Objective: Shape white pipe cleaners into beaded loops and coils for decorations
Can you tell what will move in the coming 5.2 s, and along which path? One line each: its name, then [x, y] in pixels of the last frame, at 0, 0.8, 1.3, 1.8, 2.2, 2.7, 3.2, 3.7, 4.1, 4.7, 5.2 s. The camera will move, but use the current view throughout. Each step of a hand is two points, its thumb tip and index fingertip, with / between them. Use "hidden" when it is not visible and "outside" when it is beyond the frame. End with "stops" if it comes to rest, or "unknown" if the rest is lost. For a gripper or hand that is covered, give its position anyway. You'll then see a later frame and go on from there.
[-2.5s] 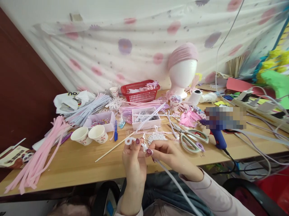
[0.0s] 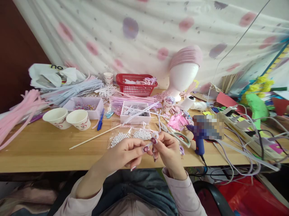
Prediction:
white pipe cleaner with loops: [151, 143] [164, 128] [155, 131] [148, 136] [146, 138] [141, 138] [139, 133] [136, 139] [144, 139] [145, 136] [147, 140]
left hand: [150, 148]/[151, 157] [151, 139]/[155, 142] [149, 129]/[155, 138] [148, 127]/[154, 128] [144, 130]/[149, 124] [140, 133]/[148, 126] [137, 133]/[136, 129] [135, 145]/[133, 139] [135, 142]/[144, 138] [137, 139]/[135, 149] [139, 143]/[142, 143]
right hand: [153, 139]/[157, 146] [165, 128]/[166, 134] [157, 131]/[159, 138] [148, 137]/[150, 143] [148, 137]/[151, 144] [141, 135]/[139, 141] [136, 133]/[137, 139] [133, 138]/[135, 146] [141, 139]/[143, 145] [142, 137]/[142, 144] [146, 140]/[144, 147]

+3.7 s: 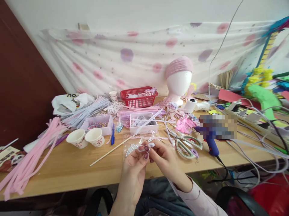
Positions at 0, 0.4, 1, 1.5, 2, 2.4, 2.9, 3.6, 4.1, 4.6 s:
white pipe cleaner with loops: [149, 148] [155, 146] [156, 143] [158, 147] [153, 153] [158, 147] [154, 141] [154, 148] [155, 148] [156, 145]
left hand: [149, 153]/[146, 148] [148, 150]/[155, 145] [149, 147]/[149, 157] [152, 150]/[154, 151] [153, 150]/[149, 154] [151, 156]/[149, 163] [164, 151]/[156, 145] [154, 145]/[155, 149] [154, 146]/[149, 154] [154, 144]/[151, 152]
right hand: [146, 147]/[148, 154] [153, 146]/[155, 151] [154, 145]/[155, 151] [157, 147]/[157, 154] [156, 152]/[154, 158] [156, 148]/[157, 156] [154, 142]/[153, 148] [157, 147]/[161, 154] [158, 145]/[160, 151] [160, 144]/[160, 151]

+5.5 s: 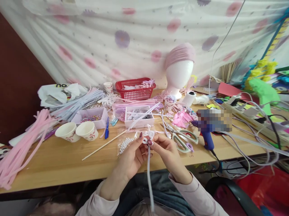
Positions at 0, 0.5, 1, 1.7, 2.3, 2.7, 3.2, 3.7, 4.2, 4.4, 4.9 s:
left hand: [144, 135]/[147, 138] [144, 134]/[148, 138] [149, 140]/[149, 140] [156, 145]/[150, 153] [151, 143]/[148, 151] [151, 141]/[152, 148] [151, 143]/[151, 147] [149, 141]/[149, 144] [147, 143]/[147, 143] [147, 143]/[147, 145] [150, 144]/[150, 145]
right hand: [149, 141]/[150, 145] [149, 140]/[149, 144] [156, 135]/[154, 140] [156, 139]/[155, 146] [156, 140]/[158, 149] [155, 137]/[158, 149] [153, 141]/[156, 153] [152, 141]/[153, 152] [151, 142]/[150, 152] [153, 140]/[151, 152] [154, 140]/[154, 150]

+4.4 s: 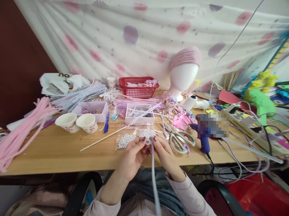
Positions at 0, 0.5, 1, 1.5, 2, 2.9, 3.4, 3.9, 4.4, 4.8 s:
white pipe cleaner with loops: [151, 143] [151, 144] [153, 143] [152, 139] [153, 136] [153, 134] [153, 135] [156, 137] [152, 137] [147, 139]
left hand: [148, 139]/[147, 142] [151, 141]/[150, 142] [155, 146]/[153, 149] [145, 143]/[150, 146] [149, 147]/[156, 141] [147, 141]/[157, 140] [148, 140]/[157, 140] [149, 141]/[151, 130] [145, 140]/[149, 126] [142, 135]/[148, 133]
right hand: [154, 138]/[150, 149] [154, 138]/[153, 147] [160, 133]/[157, 142] [149, 141]/[148, 143] [150, 138]/[150, 141] [151, 138]/[153, 140] [151, 137]/[152, 139] [151, 136]/[156, 144] [148, 136]/[151, 140] [143, 139]/[148, 142]

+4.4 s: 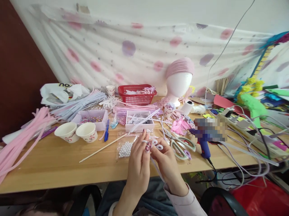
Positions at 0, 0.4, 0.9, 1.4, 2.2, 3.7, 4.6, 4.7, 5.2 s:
white pipe cleaner with loops: [153, 145] [148, 147] [149, 144] [149, 142] [151, 145] [146, 150] [151, 148] [152, 148] [157, 149]
left hand: [146, 147]/[149, 133] [143, 143]/[149, 140] [144, 142]/[149, 137] [142, 141]/[151, 134] [143, 148]/[152, 138] [135, 152]/[141, 157] [143, 149]/[144, 147] [144, 149]/[144, 148] [145, 152]/[156, 149]
right hand: [149, 144]/[152, 147] [144, 146]/[149, 150] [147, 144]/[152, 148] [147, 143]/[152, 146] [148, 147]/[154, 148] [145, 155]/[148, 156] [151, 154]/[154, 151] [152, 153]/[156, 151] [155, 155]/[155, 151]

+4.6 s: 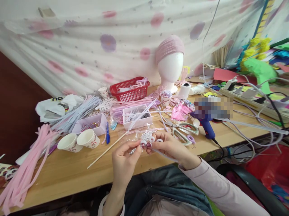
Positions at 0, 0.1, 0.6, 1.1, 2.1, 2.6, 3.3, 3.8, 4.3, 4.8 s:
white pipe cleaner with loops: [149, 143] [151, 142] [154, 142] [151, 140] [152, 142] [146, 145] [149, 144] [149, 135] [150, 140] [151, 140]
left hand: [142, 145]/[142, 143] [143, 144]/[143, 143] [142, 148]/[152, 143] [143, 147]/[146, 151] [144, 148]/[145, 150] [144, 140]/[139, 147] [144, 147]/[143, 150] [153, 139]/[152, 141] [153, 142]/[151, 144] [147, 137]/[148, 135]
right hand: [148, 150]/[153, 145] [149, 148]/[154, 145] [152, 149]/[153, 145] [150, 149]/[154, 142] [151, 150]/[155, 142] [150, 148]/[149, 155] [149, 146]/[151, 147] [148, 135]/[153, 139] [148, 142]/[156, 145] [151, 143]/[156, 147]

